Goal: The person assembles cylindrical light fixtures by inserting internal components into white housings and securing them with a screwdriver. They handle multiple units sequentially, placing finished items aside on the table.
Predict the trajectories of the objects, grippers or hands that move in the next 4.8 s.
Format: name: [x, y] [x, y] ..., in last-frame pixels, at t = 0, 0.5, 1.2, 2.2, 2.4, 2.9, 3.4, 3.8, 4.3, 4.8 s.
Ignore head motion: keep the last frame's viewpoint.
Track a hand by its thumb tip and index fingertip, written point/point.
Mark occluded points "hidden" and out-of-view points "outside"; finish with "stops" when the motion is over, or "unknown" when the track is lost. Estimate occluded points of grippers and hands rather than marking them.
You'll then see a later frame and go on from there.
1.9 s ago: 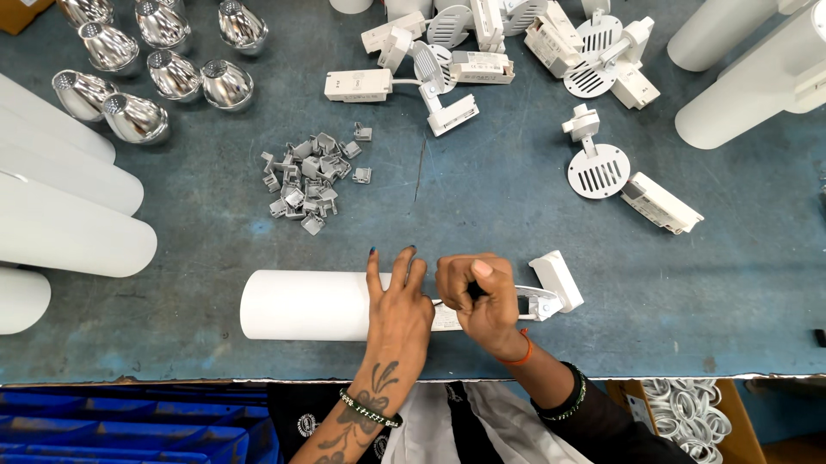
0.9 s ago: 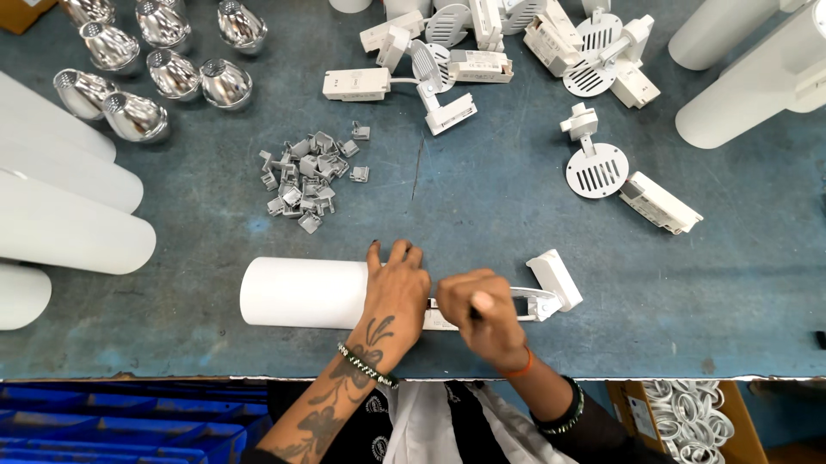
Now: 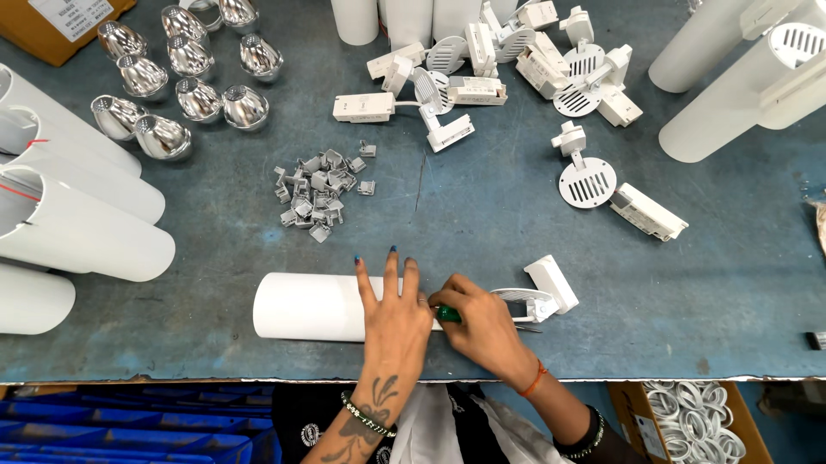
green-handled screwdriver: [465, 317] [469, 329] [472, 329] [475, 301] [476, 297] [478, 286] [482, 271] [472, 273] [467, 272] [463, 282]
white cylindrical housing: [338, 307] [336, 304] [339, 306] [349, 288] [350, 291] [341, 295] [343, 294] [347, 290] stops
left hand: [416, 317]/[414, 304] [417, 316]/[410, 308] [418, 326]/[410, 311] [424, 297]/[421, 293] [425, 300]/[424, 299] [427, 305]/[430, 303] [428, 292]/[425, 292] [430, 290]/[426, 292] [435, 287]/[434, 286] [442, 279]/[440, 281]
right hand: [445, 317]/[431, 302] [436, 339]/[434, 299] [438, 337]/[437, 299] [453, 306]/[461, 294] [489, 279]/[496, 283] [528, 261]/[521, 297] [500, 236]/[490, 281] [483, 237]/[478, 280] [478, 244]/[470, 285] [482, 258]/[467, 296]

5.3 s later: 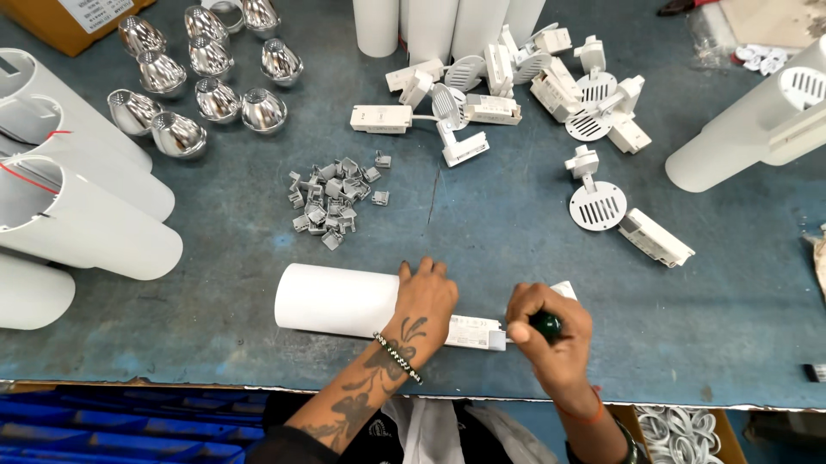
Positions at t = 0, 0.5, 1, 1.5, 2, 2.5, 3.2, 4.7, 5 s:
green-handled screwdriver: [545, 326] [489, 346] [490, 345] [491, 345] [510, 331] [496, 306] [487, 301] [487, 320] [475, 330]
white cylindrical housing: [361, 304] [369, 309] [381, 299] [355, 310] stops
left hand: [435, 310]/[441, 299] [451, 328]/[448, 312] [458, 310]/[452, 307] [446, 336]/[437, 321] [432, 326]/[430, 322] [438, 321]/[431, 321] [437, 320]/[433, 320] [439, 313]/[438, 316] [442, 312]/[442, 315]
right hand: [516, 325]/[524, 336] [467, 346]/[474, 309] [461, 300]/[466, 275] [473, 346]/[476, 330] [550, 294]/[529, 333] [529, 272]/[499, 318] [517, 269]/[488, 311] [513, 294]/[480, 331] [502, 298]/[472, 335]

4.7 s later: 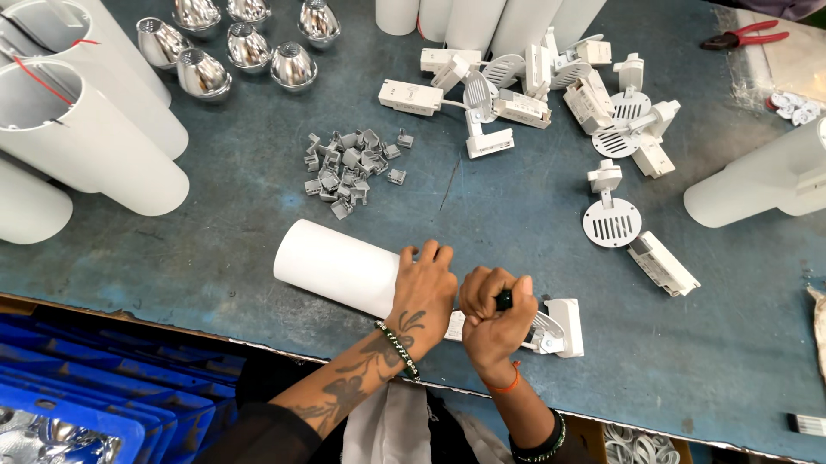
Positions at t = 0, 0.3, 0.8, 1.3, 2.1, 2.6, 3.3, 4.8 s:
green-handled screwdriver: [501, 300] [488, 305] [491, 227] [485, 231] stops
white cylindrical housing: [361, 273] [360, 270] [364, 271] [369, 279] [367, 289] [352, 285] [358, 282] [361, 284]
small gray plastic clip: hidden hidden hidden hidden [461, 263] [448, 299] [447, 307] hidden
left hand: [446, 292]/[444, 295] [449, 291]/[448, 295] [454, 310]/[441, 268] [456, 322]/[443, 279] [423, 353]/[448, 288] [412, 346]/[437, 281] [415, 343]/[442, 280] [416, 340]/[441, 278]
right hand: [530, 281]/[489, 312] [519, 281]/[480, 314] [432, 200]/[445, 195] [409, 208]/[406, 201] [466, 274]/[460, 249] [450, 318]/[447, 291] [446, 319]/[444, 301] [444, 332]/[444, 300]

